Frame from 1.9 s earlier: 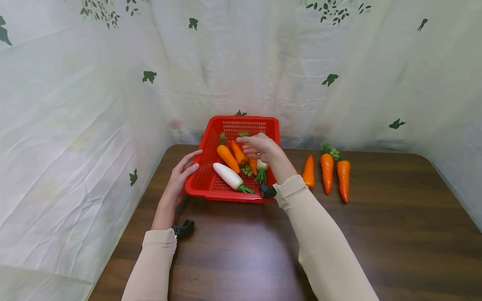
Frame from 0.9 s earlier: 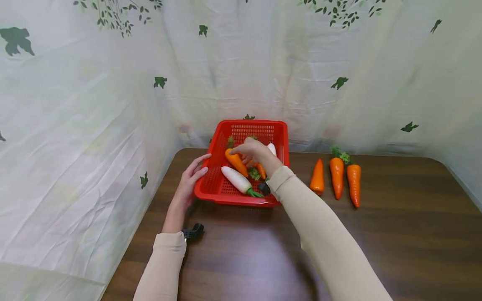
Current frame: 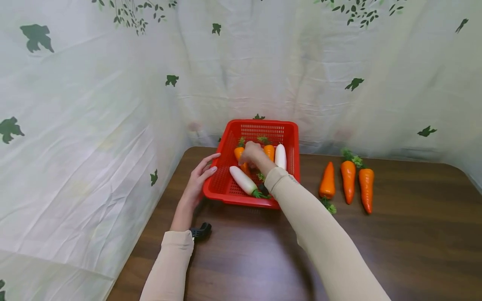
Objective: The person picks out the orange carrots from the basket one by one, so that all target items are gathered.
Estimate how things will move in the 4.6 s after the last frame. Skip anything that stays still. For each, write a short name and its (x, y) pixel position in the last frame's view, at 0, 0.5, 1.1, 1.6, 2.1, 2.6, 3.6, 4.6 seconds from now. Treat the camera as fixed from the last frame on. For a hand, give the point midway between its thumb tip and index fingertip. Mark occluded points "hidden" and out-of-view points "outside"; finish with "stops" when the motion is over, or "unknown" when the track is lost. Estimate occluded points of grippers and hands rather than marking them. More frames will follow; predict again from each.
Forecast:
orange toy carrot: (242, 158) (241, 159) (244, 158) (246, 158) (247, 156) (258, 161) (296, 168) (356, 173)
right hand: (235, 156) (237, 161) (240, 156) (241, 159) (242, 157) (253, 162) (288, 167) (345, 169)

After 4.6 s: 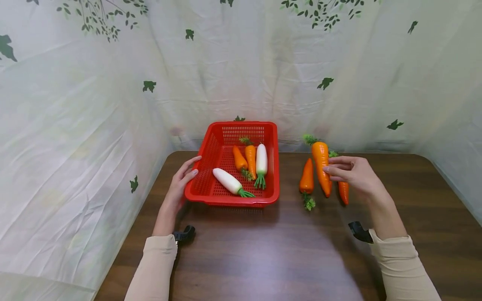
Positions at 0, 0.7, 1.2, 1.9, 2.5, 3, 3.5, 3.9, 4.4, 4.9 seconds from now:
orange toy carrot: (322, 166) (352, 164) (359, 172) (360, 178) stops
right hand: (319, 165) (347, 164) (354, 171) (356, 178) (363, 166) (354, 161) (321, 157) (305, 158) (287, 157) (276, 153)

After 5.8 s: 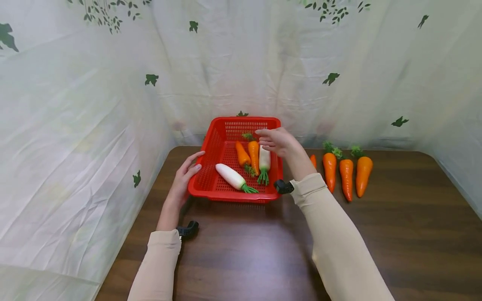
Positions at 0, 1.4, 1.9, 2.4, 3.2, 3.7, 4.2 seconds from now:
short orange toy carrot: (242, 154) (242, 154) (242, 154) (225, 158) (215, 143) (226, 144) (240, 151)
right hand: (250, 133) (226, 149) (223, 157) (225, 157) (214, 147) (229, 148) (242, 155)

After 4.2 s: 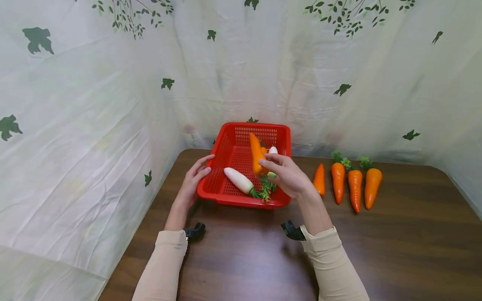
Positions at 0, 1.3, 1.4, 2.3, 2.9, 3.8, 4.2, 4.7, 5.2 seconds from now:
short orange toy carrot: (257, 154) (317, 152) (322, 152) (369, 161) (394, 176) (389, 190) stops
right hand: (253, 159) (312, 156) (317, 156) (362, 166) (388, 179) (386, 191) (390, 184) (379, 171) (340, 159)

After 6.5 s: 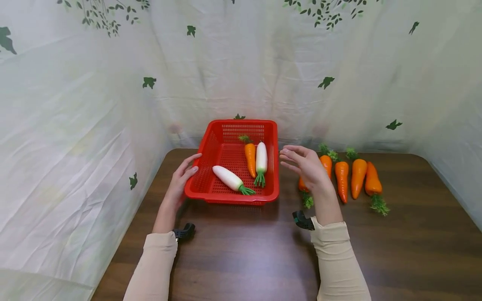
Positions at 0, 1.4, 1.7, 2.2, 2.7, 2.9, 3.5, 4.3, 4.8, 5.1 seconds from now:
orange toy carrot: (251, 158) (251, 158) (251, 158) (240, 160) (229, 164) (227, 166) (229, 168) (233, 161) (231, 154) (236, 156)
right hand: (276, 148) (242, 139) (240, 142) (234, 147) (224, 152) (222, 155) (223, 160) (226, 157) (224, 149) (230, 150)

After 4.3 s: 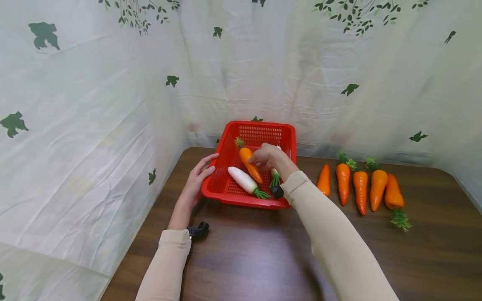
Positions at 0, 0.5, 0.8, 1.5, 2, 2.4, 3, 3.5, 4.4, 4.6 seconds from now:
orange toy carrot: (250, 163) (250, 156) (255, 157) (269, 169) (279, 168) (299, 166) (318, 172) (349, 173) (380, 178) (393, 181)
right hand: (244, 158) (244, 151) (249, 152) (263, 162) (274, 161) (294, 159) (314, 164) (344, 165) (374, 170) (387, 174)

